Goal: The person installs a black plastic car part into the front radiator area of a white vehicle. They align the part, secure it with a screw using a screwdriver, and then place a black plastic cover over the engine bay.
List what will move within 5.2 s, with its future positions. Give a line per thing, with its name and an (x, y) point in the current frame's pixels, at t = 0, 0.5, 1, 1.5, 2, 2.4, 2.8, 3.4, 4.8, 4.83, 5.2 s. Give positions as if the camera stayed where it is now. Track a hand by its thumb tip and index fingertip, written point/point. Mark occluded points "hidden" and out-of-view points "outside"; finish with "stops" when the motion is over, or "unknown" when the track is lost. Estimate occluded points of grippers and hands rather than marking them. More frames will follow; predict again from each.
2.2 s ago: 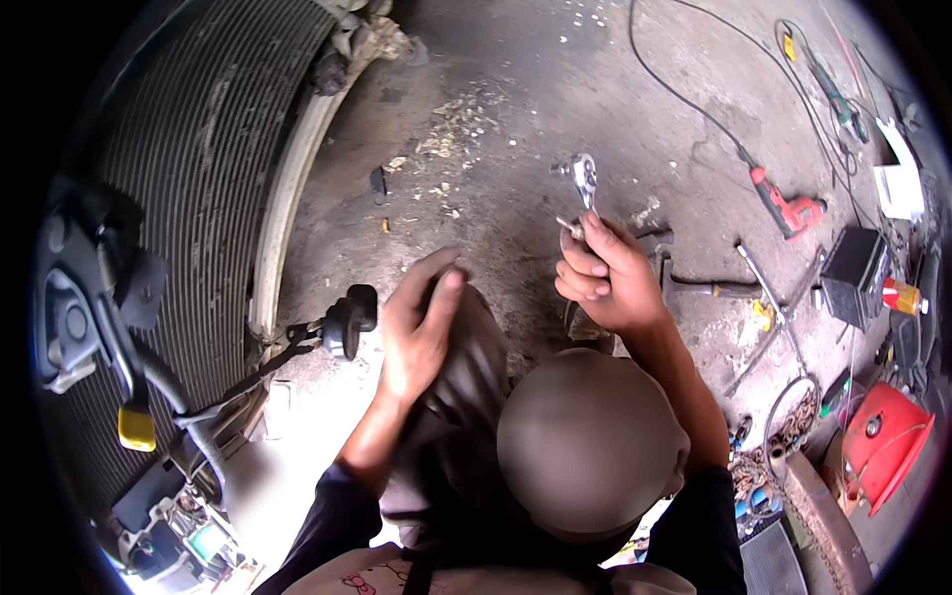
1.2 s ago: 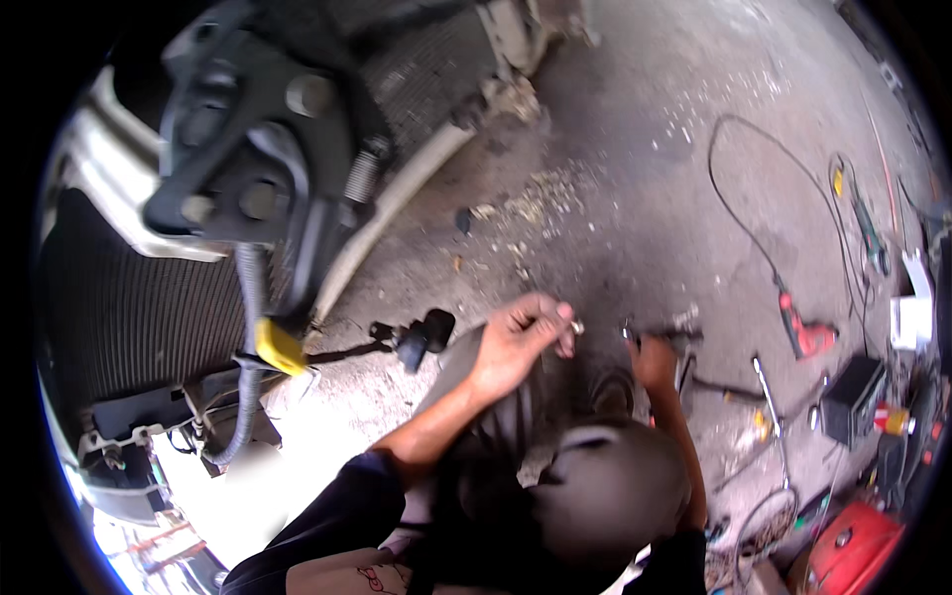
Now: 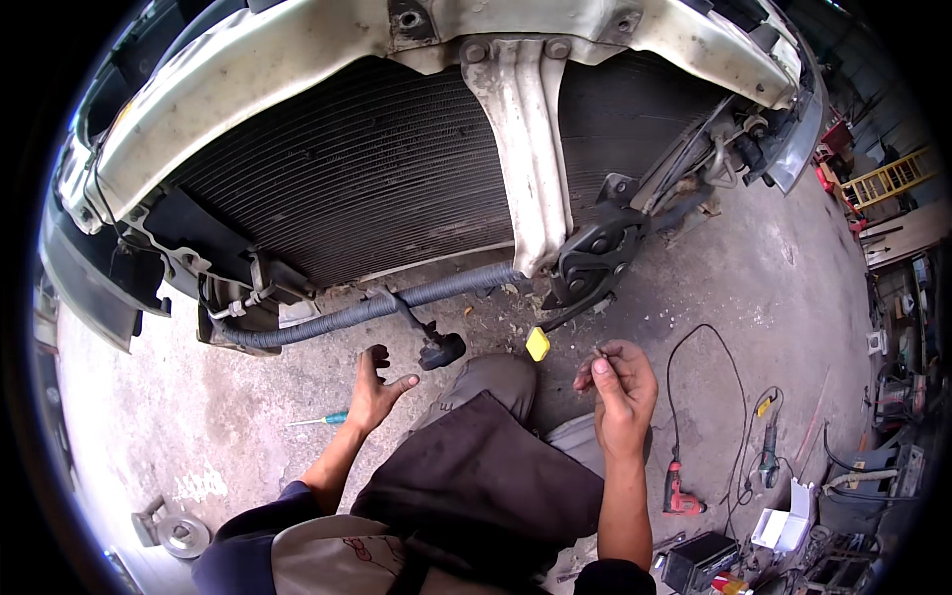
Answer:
small metal bolt: (599, 354) (603, 357) (578, 414) (618, 320) (599, 330) (523, 257) (466, 182) (506, 245) (443, 152) (449, 146) (427, 181)
black plastic car horn: (442, 351) (450, 351) (493, 422) (474, 393) (479, 386) (442, 382) (376, 312) (410, 319) (397, 316) (399, 315) (409, 302)
black hood latch with yellow-tipped lever: (595, 256) (595, 256) (595, 256) (595, 256) (589, 256) (522, 126) (499, 68) (504, 109) (468, 82) (471, 82) (487, 91)
left hand: (416, 381)/(386, 357) (451, 345)/(432, 320) (491, 401)/(495, 390) (471, 338)/(472, 324) (501, 350)/(502, 330) (451, 288)/(473, 261) (355, 171)/(406, 190) (399, 192)/(442, 198) (404, 214)/(454, 180) (403, 215)/(454, 181) (408, 204)/(444, 179)
right hand: (600, 362)/(603, 352) (611, 365)/(603, 353) (568, 419)/(575, 395) (620, 329)/(617, 320) (609, 314)/(614, 338) (551, 224)/(565, 283) (488, 152)/(501, 211) (523, 243)/(528, 236) (453, 166)/(459, 119) (454, 160)/(466, 110) (449, 198)/(430, 163)

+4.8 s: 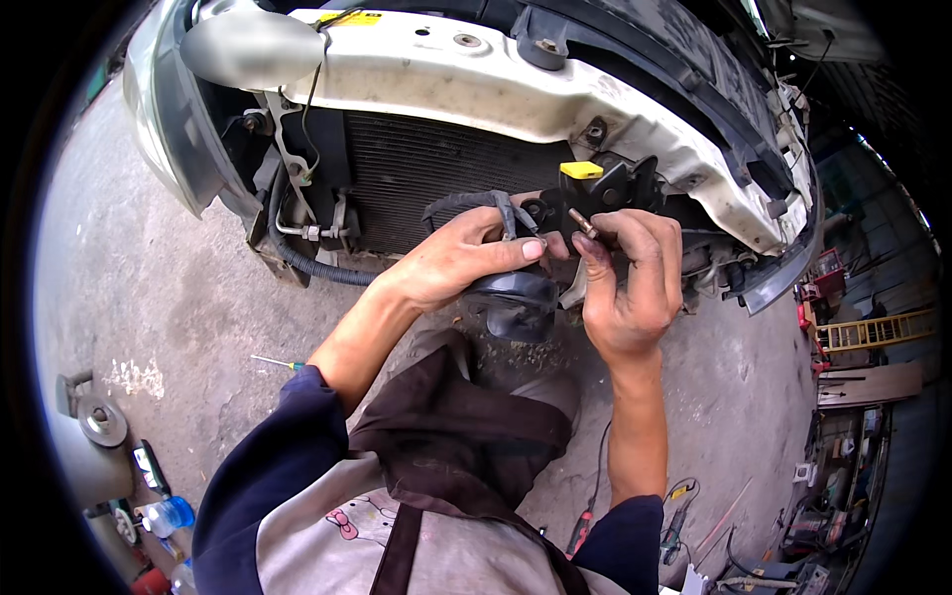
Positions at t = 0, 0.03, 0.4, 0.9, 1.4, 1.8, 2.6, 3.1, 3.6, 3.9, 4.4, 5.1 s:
small metal bolt: (583, 223) (590, 223) (563, 232) (545, 219) (539, 229) (543, 242) (546, 263) (530, 234) (538, 230) (554, 220) (553, 219) (562, 197)
black plastic car horn: (515, 300) (516, 300) (518, 295) (512, 295) (505, 301) (503, 310) (503, 319) (496, 318) (507, 318) (530, 296) (522, 294) (541, 268)
black hood latch with yellow-tipped lever: (610, 190) (612, 191) (614, 198) (607, 191) (603, 200) (603, 213) (593, 242) (586, 229) (584, 206) (580, 192) (574, 202) (592, 195)
left hand: (543, 244)/(560, 232) (543, 244)/(560, 233) (541, 237)/(549, 226) (542, 245)/(552, 228) (541, 268)/(550, 224) (543, 283)/(548, 236) (538, 303)/(526, 288) (534, 282)/(537, 261) (534, 243)/(541, 267) (559, 237)/(532, 261) (556, 233)/(505, 254) (565, 195)/(546, 219)
right hand: (581, 231)/(605, 214) (584, 229)/(612, 213) (564, 245)/(578, 227) (561, 241)/(565, 218) (551, 254)/(550, 227) (567, 267)/(565, 242) (562, 276)/(542, 232) (555, 250)/(549, 223) (560, 184)/(580, 173) (558, 172)/(577, 165) (550, 186)/(571, 180) (573, 178)/(585, 160)

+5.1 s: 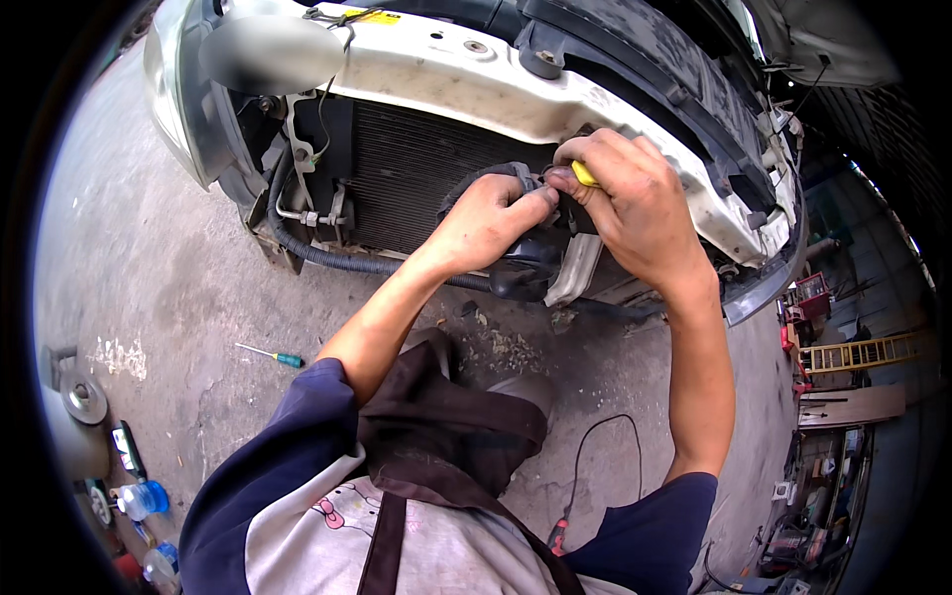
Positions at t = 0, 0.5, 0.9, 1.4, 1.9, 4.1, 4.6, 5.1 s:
chrome ratchet wrench: hidden hidden hidden hidden hidden (440, 487) (440, 454) (451, 453)
small metal bolt: (549, 197) (557, 180) (569, 177) (579, 165) (585, 158) hidden hidden hidden
black plastic car horn: (527, 263) (526, 251) (530, 243) (538, 237) (539, 213) hidden hidden hidden
black hood latch with yellow-tipped lever: (577, 196) (596, 185) (601, 188) (605, 183) (618, 176) hidden hidden hidden
left hand: (552, 195)/(534, 218) (557, 223)/(562, 203) (564, 220)/(580, 183) (568, 208)/(555, 206) (544, 237)/(515, 199) unknown
right hand: (561, 178)/(572, 162) (573, 198)/(590, 153) (583, 190)/(603, 162) (584, 179)/(611, 162) (594, 171)/(619, 156) (440, 506)/(436, 508) (439, 475)/(451, 468) (457, 460)/(455, 457)

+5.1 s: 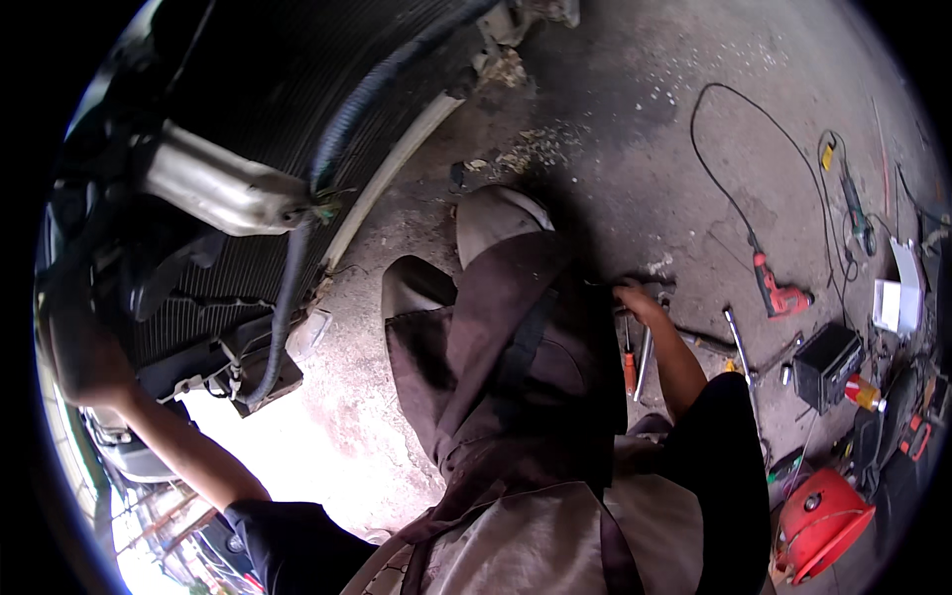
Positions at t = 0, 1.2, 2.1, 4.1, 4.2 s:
chrome ratchet wrench: (601, 284) (138, 202) (148, 330) (341, 442) (330, 433)
black hood latch with yellow-tipped lever: hidden (87, 152) (129, 245) (101, 230) (102, 225)
right hand: (609, 290)/(608, 285) (105, 287)/(127, 264) (124, 340)/(142, 355) (332, 452)/(338, 448) (320, 443)/(323, 437)

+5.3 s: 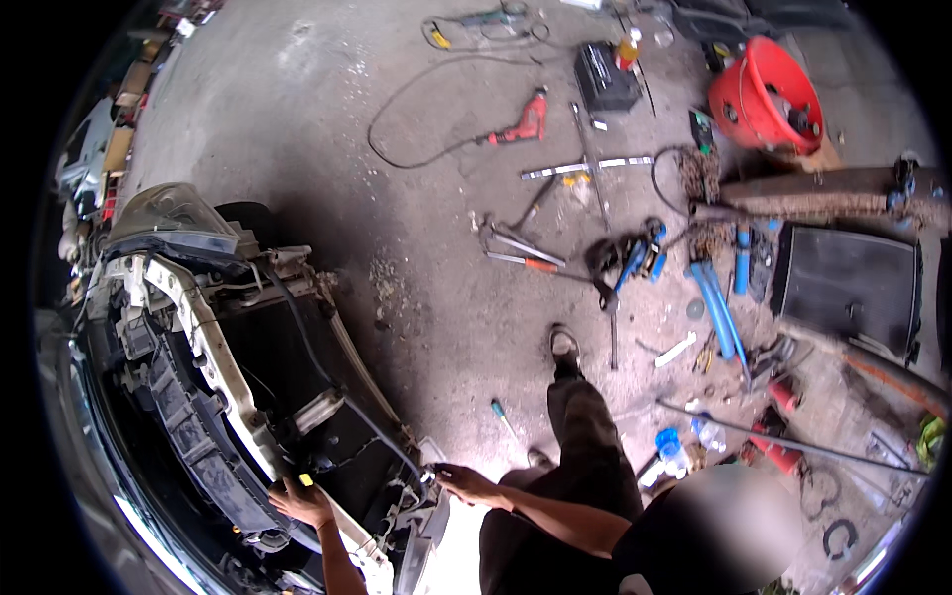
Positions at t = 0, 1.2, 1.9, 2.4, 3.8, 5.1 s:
chrome ratchet wrench: (433, 473) (437, 515) (416, 512) (365, 469) (115, 442) (121, 420)
black hood latch with yellow-tipped lever: (297, 467) (260, 406) (280, 414) (305, 434) (319, 431) (318, 437)
left hand: (301, 475)/(283, 471) (266, 419)/(247, 420) (289, 438)/(272, 437) (317, 454)/(299, 449) (333, 454)/(326, 441) (328, 450)/(322, 444)
right hand: (434, 474)/(428, 471) (437, 524)/(435, 511) (418, 522)/(411, 521) (367, 473)/(371, 476) (117, 438)/(113, 441) (119, 423)/(125, 413)

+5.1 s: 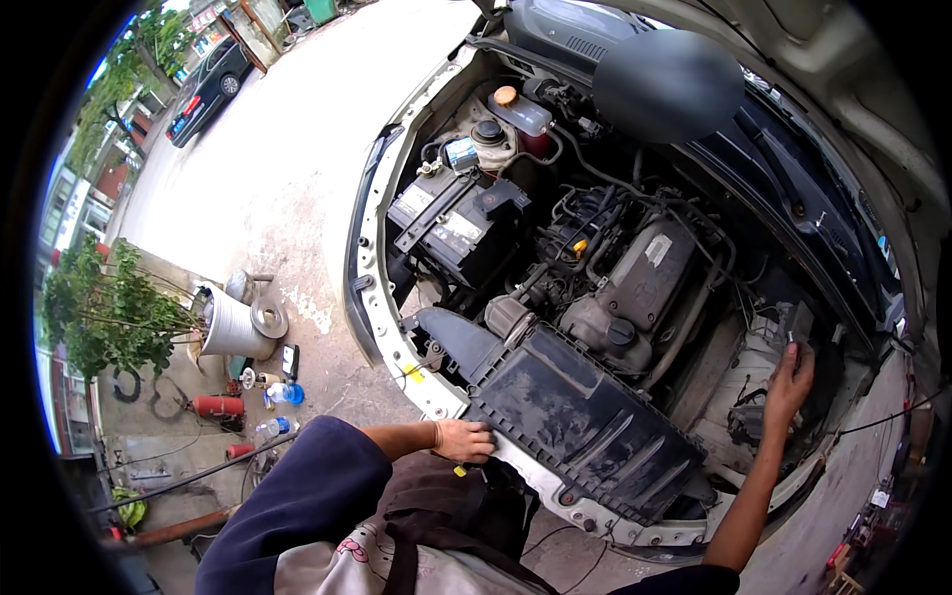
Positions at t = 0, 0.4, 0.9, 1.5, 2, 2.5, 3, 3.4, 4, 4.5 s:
chrome ratchet wrench: (791, 342) (457, 510) (464, 436) hidden hidden hidden (479, 439) (479, 438) (476, 454) (463, 447)
black hood latch with yellow-tipped lever: (483, 470) (493, 465) (493, 449) (496, 452) (500, 470) (484, 464) (496, 445) (496, 455) (493, 456) hidden
left hand: (473, 461)/(483, 455) (480, 448)/(493, 446) (482, 429)/(498, 434) (487, 436)/(497, 442) (479, 477)/(499, 457) (502, 477)/(524, 471) (509, 456)/(522, 454) (511, 472)/(529, 478) (512, 472)/(521, 468) (503, 472)/(524, 474)
right hand: (793, 346)/(786, 346) (457, 512)/(445, 513) (467, 439)/(463, 429) (474, 432)/(491, 439) (477, 429)/(495, 428) (474, 425)/(492, 442) (482, 441)/(485, 440) (493, 452)/(485, 436) (483, 459)/(477, 445) (478, 450)/(464, 438)

